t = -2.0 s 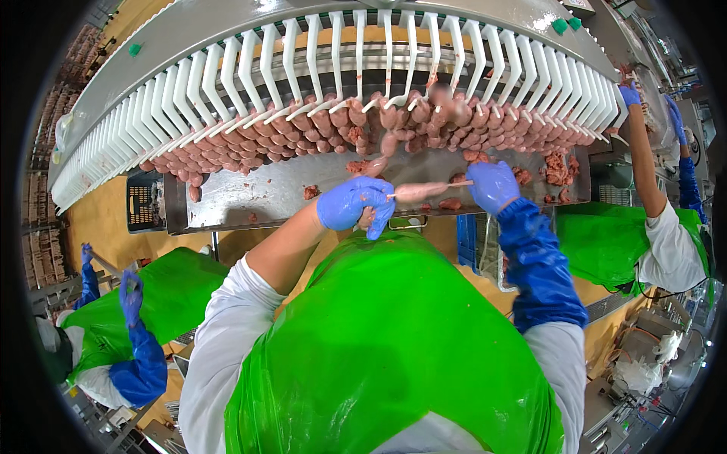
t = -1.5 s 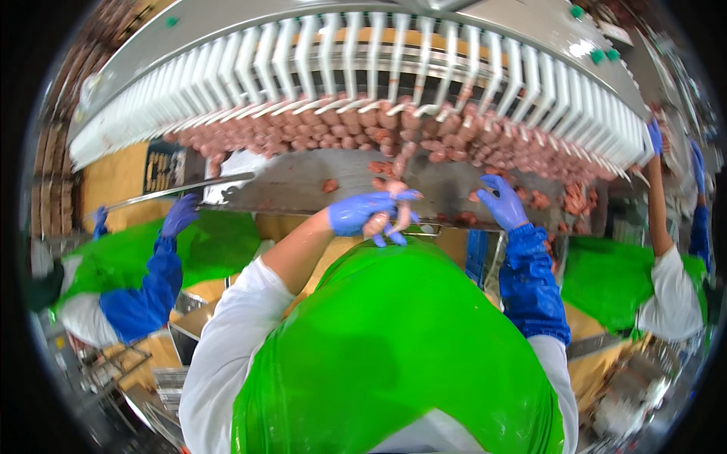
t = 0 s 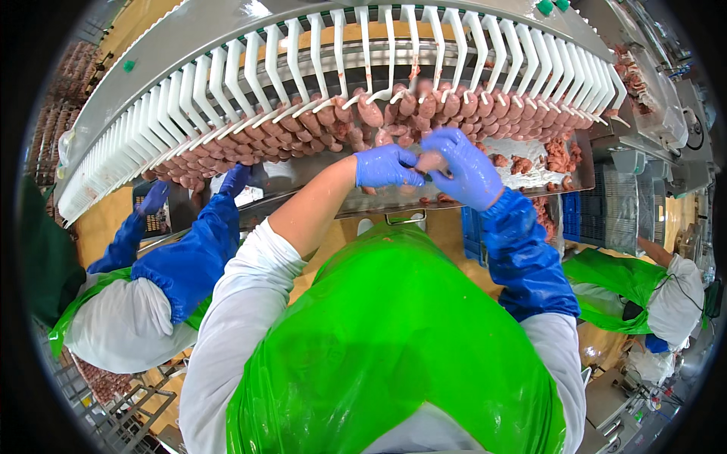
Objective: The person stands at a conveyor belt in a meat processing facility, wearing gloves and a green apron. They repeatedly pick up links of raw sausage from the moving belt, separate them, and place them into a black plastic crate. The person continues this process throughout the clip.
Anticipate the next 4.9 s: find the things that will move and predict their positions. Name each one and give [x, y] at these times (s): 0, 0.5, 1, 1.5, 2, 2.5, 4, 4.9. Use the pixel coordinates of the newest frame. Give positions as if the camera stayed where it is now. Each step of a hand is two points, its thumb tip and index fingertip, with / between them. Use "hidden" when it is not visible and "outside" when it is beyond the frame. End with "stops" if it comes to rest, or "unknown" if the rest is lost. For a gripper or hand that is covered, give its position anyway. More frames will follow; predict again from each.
long string of sausage links: [425, 162] [400, 166] [402, 176] [371, 124] [416, 115] [521, 114] [511, 165] [464, 165]
left hand: [419, 176]/[417, 177] [392, 180]/[392, 183] [376, 187]/[382, 187] [365, 152]/[370, 141] [363, 179]/[373, 162] [496, 160]/[503, 138] [518, 168]/[510, 176] [457, 214]/[450, 229]
right hand: [439, 176]/[432, 145] [423, 175]/[410, 148] [421, 173]/[407, 147] [375, 103]/[365, 81] [501, 127]/[504, 121] [530, 136]/[521, 145] [516, 179]/[515, 174] [472, 134]/[467, 138]

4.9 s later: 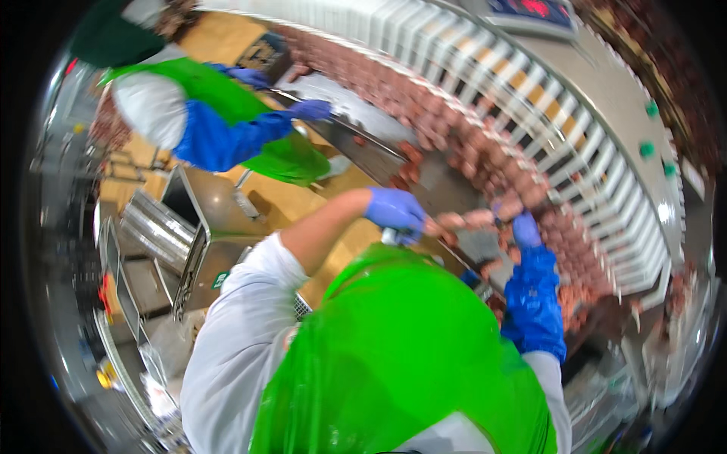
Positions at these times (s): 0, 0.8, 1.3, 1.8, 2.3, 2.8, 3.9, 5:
long string of sausage links: [477, 218] [503, 213] [504, 196] [495, 179] [494, 185] [502, 191] [515, 209] [527, 189]
left hand: [427, 232]/[414, 241] [479, 253]/[470, 239] [475, 223]/[477, 211] [504, 182]/[489, 181] [495, 171]/[496, 183] [500, 178]/[504, 188] [485, 172]/[488, 174] [497, 243]/[506, 241]
right hand: [509, 207]/[504, 208] [519, 222]/[497, 206] [505, 220]/[504, 216] [474, 201]/[477, 194] [484, 218]/[475, 215] [491, 230]/[488, 219] [484, 233]/[482, 217] [499, 274]/[505, 272]

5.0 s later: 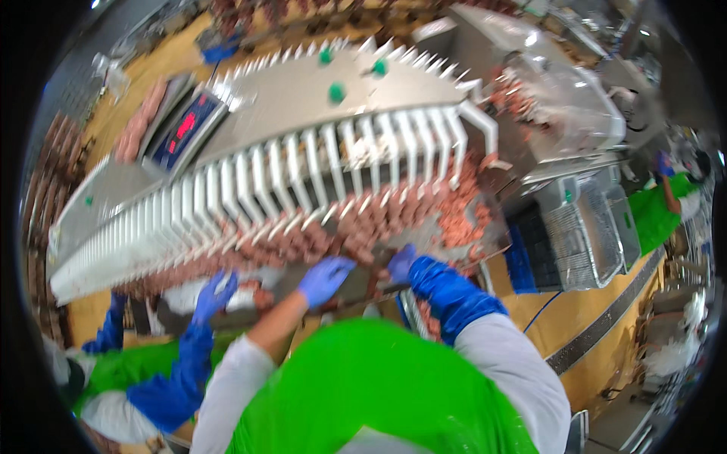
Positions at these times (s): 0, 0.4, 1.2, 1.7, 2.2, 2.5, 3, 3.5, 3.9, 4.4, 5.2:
short string of sausage links: [381, 221] [340, 270] [307, 263] [339, 252] [349, 254] [348, 249] [360, 260] [349, 261] [330, 264] [341, 258] [347, 253]
left hand: [345, 276]/[350, 266] [345, 283]/[345, 276] [306, 260]/[324, 261] [335, 267]/[339, 271] [366, 283]/[357, 270] [355, 289]/[360, 281] [357, 291]/[357, 283] [338, 256]/[350, 258] [306, 260]/[320, 261] [309, 253]/[323, 250] [318, 245]/[332, 251]
right hand: [390, 278]/[394, 271] [359, 274]/[364, 271] [382, 250]/[383, 243] [348, 254]/[340, 251] [358, 261]/[345, 266] [364, 259]/[349, 254] [379, 234]/[357, 240] [379, 250]/[372, 238] [355, 282]/[342, 262] [359, 274]/[357, 262] [369, 282]/[366, 267]

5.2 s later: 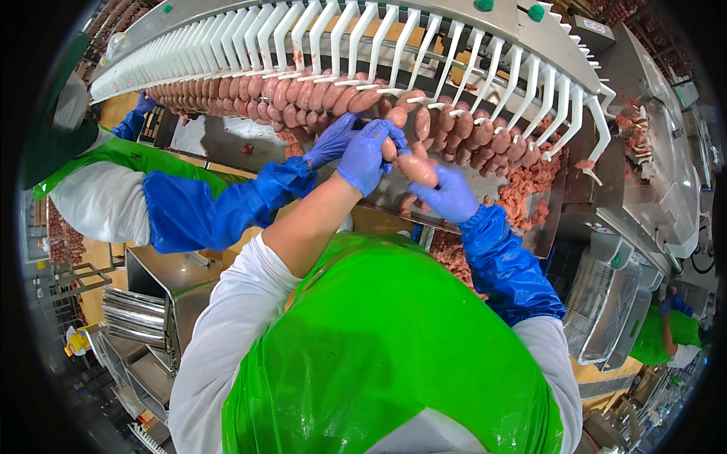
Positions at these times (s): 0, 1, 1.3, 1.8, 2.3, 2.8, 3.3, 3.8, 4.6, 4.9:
short string of sausage links: [409, 148] [405, 152] [407, 168] [408, 150] [408, 145] [411, 147] [403, 142] [463, 142] [551, 206] [494, 231]
left hand: [384, 122]/[395, 137] [385, 119]/[399, 120] [403, 175]/[415, 176] [396, 157]/[408, 157] [388, 148]/[397, 149] [388, 149]/[396, 149] [382, 135]/[390, 137] [368, 144]/[373, 141] [536, 207]/[558, 193] [487, 233]/[476, 242]
right hand: [411, 191]/[416, 175] [404, 200]/[408, 194] [406, 205]/[413, 196] [411, 184]/[411, 174] [408, 182]/[408, 177] [406, 187]/[405, 186] [394, 188]/[390, 183] [500, 181]/[513, 174] [584, 224]/[582, 219] [495, 236]/[499, 232]

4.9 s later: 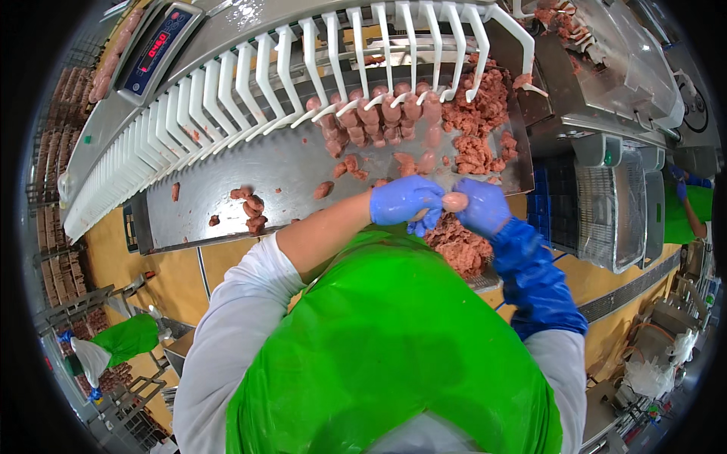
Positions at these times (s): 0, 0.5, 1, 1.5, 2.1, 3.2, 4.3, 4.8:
short string of sausage links: [450, 200] [394, 155] [455, 211] [492, 187] [465, 143] [455, 147] [383, 131] [383, 131]
pile of ground meat scraps: [479, 123] [479, 123] [479, 123] [479, 123] [479, 123] [479, 123] [479, 123] [484, 153]
left hand: [440, 207]/[434, 221] [395, 168]/[403, 187] [440, 212]/[439, 198] [424, 159]/[422, 152] [469, 163]/[473, 166] [447, 158]/[465, 155] [313, 192]/[310, 172] [246, 206]/[231, 194]
right hand: [459, 200]/[461, 194] [456, 188]/[459, 165] [488, 222]/[487, 228] [569, 237]/[567, 242] [480, 159]/[482, 125] [484, 163]/[475, 133] [496, 135]/[499, 125] [484, 166]/[501, 155]

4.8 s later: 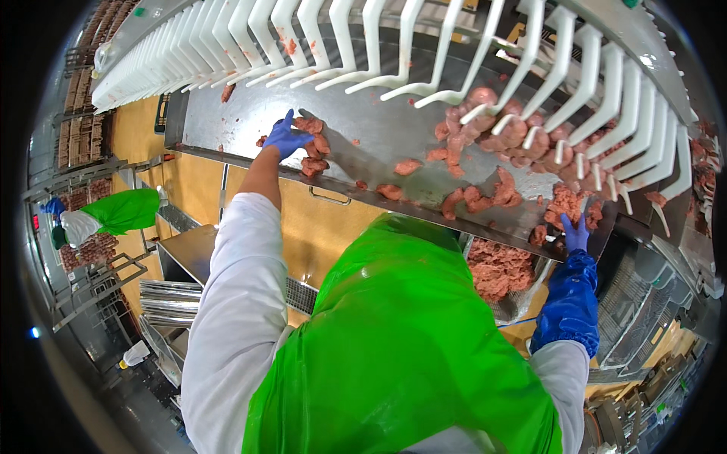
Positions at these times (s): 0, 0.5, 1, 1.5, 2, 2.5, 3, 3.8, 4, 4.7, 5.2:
pile of ground meat scraps: [568, 204] [493, 191] [478, 192] [476, 190] [500, 192] [561, 188] [558, 204] [563, 222] [555, 222] [550, 290] [512, 272]
small clump of sausage scraps: [312, 142] [411, 174] [411, 174] [411, 174] [476, 171] hidden hidden hidden hidden hidden hidden
small sausage piece: [228, 92] [228, 92] [263, 106] [310, 127] hidden hidden hidden hidden hidden hidden hidden
left hand: [309, 138]/[296, 117] [332, 139]/[326, 122] [249, 101]/[251, 99] [317, 146]/[322, 127] [477, 193]/[463, 153] [471, 188]/[482, 165] [460, 180]/[464, 163] [534, 240]/[559, 209] [526, 233]/[549, 196] [537, 300]/[549, 265] [454, 196]/[466, 167]
right hand: [562, 217]/[579, 214] [507, 220]/[521, 214] [497, 204]/[515, 207] [480, 201]/[497, 209] [518, 212]/[526, 215] [599, 177]/[604, 177] [565, 155]/[554, 147] [575, 219]/[574, 216] [569, 215]/[566, 213] [547, 298]/[551, 272] [535, 286]/[535, 286]

